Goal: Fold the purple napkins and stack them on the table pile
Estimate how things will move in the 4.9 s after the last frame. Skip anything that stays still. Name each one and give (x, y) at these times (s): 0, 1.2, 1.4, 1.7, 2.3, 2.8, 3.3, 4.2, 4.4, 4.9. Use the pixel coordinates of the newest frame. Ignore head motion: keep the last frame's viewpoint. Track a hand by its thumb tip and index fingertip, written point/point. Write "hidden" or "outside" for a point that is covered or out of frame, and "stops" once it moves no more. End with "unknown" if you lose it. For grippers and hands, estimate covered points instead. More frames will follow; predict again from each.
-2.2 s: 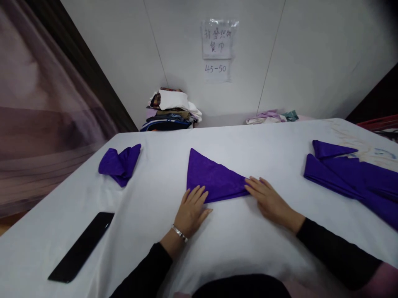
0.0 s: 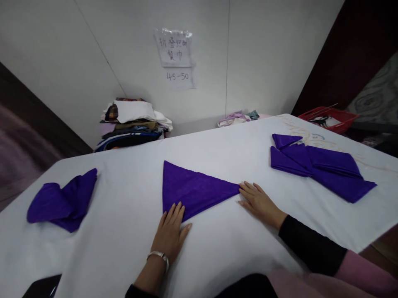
left hand: (189, 224)/(185, 206) (188, 223)/(185, 206) (189, 223)/(185, 206) (212, 221)/(202, 201) (199, 230)/(188, 209) (197, 215)/(187, 198) (212, 222)/(204, 200) (212, 220)/(205, 199) (213, 221)/(205, 198) (210, 219)/(204, 199)
right hand: (241, 202)/(238, 190) (231, 212)/(231, 191) (237, 209)/(237, 190) (238, 210)/(236, 192) (239, 212)/(237, 193) (238, 212)/(236, 193) (230, 205)/(225, 188) (159, 180)/(158, 170) (158, 170)/(161, 162) (169, 197)/(163, 185)

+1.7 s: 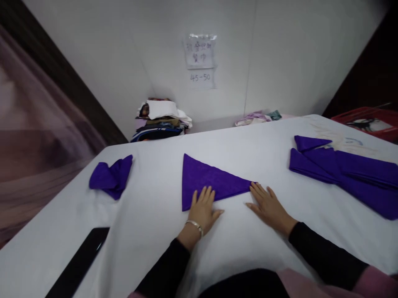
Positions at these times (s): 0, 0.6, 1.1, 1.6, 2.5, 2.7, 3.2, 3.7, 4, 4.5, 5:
left hand: (223, 210)/(215, 191) (211, 215)/(202, 196) (210, 202)/(202, 187) (223, 211)/(217, 190) (223, 208)/(218, 190) (224, 209)/(218, 189) (221, 208)/(217, 190) stops
right hand: (248, 205)/(248, 188) (250, 207)/(250, 189) (248, 207)/(248, 189) (241, 198)/(237, 183) (179, 169)/(178, 161) (179, 161)/(181, 154) (186, 184)/(182, 174) (196, 196)/(191, 182) (223, 206)/(220, 187) (267, 193)/(268, 176) (250, 188)/(243, 185)

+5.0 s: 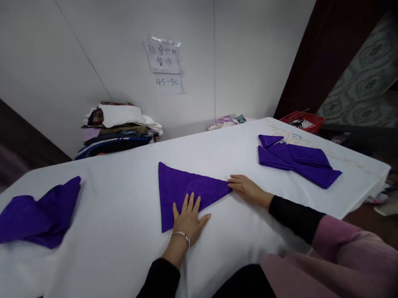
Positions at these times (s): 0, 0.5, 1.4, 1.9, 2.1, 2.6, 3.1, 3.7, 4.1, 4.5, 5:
right hand: (232, 189)/(225, 187) (246, 181)/(240, 180) (232, 192)/(226, 181) (227, 212)/(218, 194) (233, 207)/(226, 191) stops

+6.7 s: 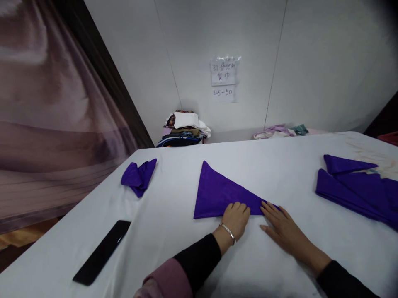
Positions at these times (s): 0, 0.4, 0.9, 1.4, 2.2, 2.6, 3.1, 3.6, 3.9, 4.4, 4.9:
purple cloth napkin: (224, 195) (222, 196) (224, 205) stops
left hand: (245, 214)/(249, 209) (250, 214)/(251, 215) (248, 231)/(252, 224) (218, 233)/(221, 225) (211, 226)/(218, 221) (205, 222)/(213, 216) (193, 217)/(203, 208) (194, 220)/(198, 219) (192, 220)/(198, 218) (189, 224)/(197, 219) (192, 225)/(199, 218)
right hand: (262, 227)/(258, 209) (263, 226)/(258, 209) (275, 232)/(264, 225) (272, 243)/(264, 231) (283, 239)/(267, 229) (279, 240)/(266, 233) (277, 238)/(263, 230) (278, 239)/(266, 233) (283, 246)/(271, 237) (284, 244)/(272, 236) (282, 237)/(274, 236)

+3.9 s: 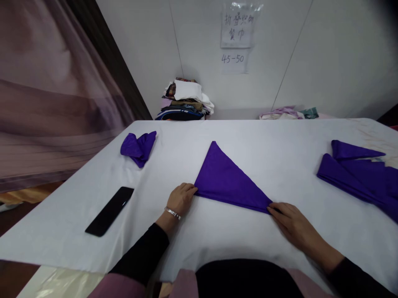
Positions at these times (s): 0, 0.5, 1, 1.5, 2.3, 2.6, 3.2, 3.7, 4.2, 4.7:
purple cloth napkin: (226, 181) (226, 182) (225, 182) (227, 183) (226, 174) stops
left hand: (192, 191)/(198, 190) (190, 194)/(197, 191) (192, 195)/(199, 190) (227, 207)/(231, 196) (202, 191)/(204, 181) (200, 189)/(200, 180) (198, 187)/(199, 179) (198, 186)/(199, 179) (199, 190)/(196, 178) (191, 196)/(192, 194)
right hand: (276, 217)/(266, 209) (278, 216)/(267, 209) (277, 210)/(269, 209) (284, 215)/(274, 212) (233, 138)/(232, 139) (224, 141)/(225, 141) (228, 140)/(227, 143) (226, 149)/(222, 148) stops

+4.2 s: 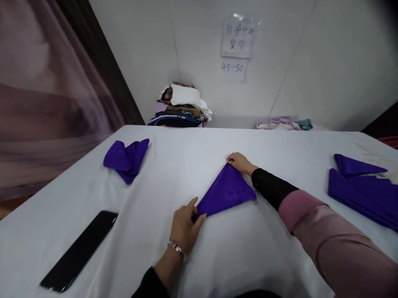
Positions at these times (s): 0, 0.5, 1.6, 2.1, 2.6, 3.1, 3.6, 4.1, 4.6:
left hand: (202, 214)/(198, 199) (192, 222)/(193, 219) (191, 216)/(194, 219) (190, 216)/(192, 218) (190, 214)/(191, 218) (192, 212)/(192, 216) (190, 212)/(193, 215) (190, 214)/(193, 218) (190, 213)/(192, 207)
right hand: (229, 162)/(226, 161) (229, 162)/(226, 162) (230, 159)/(228, 155) (213, 196)/(205, 186) (220, 181)/(217, 179) (222, 177)/(220, 176) (228, 167)/(226, 166) (228, 166)/(225, 164) (230, 164)/(230, 163)

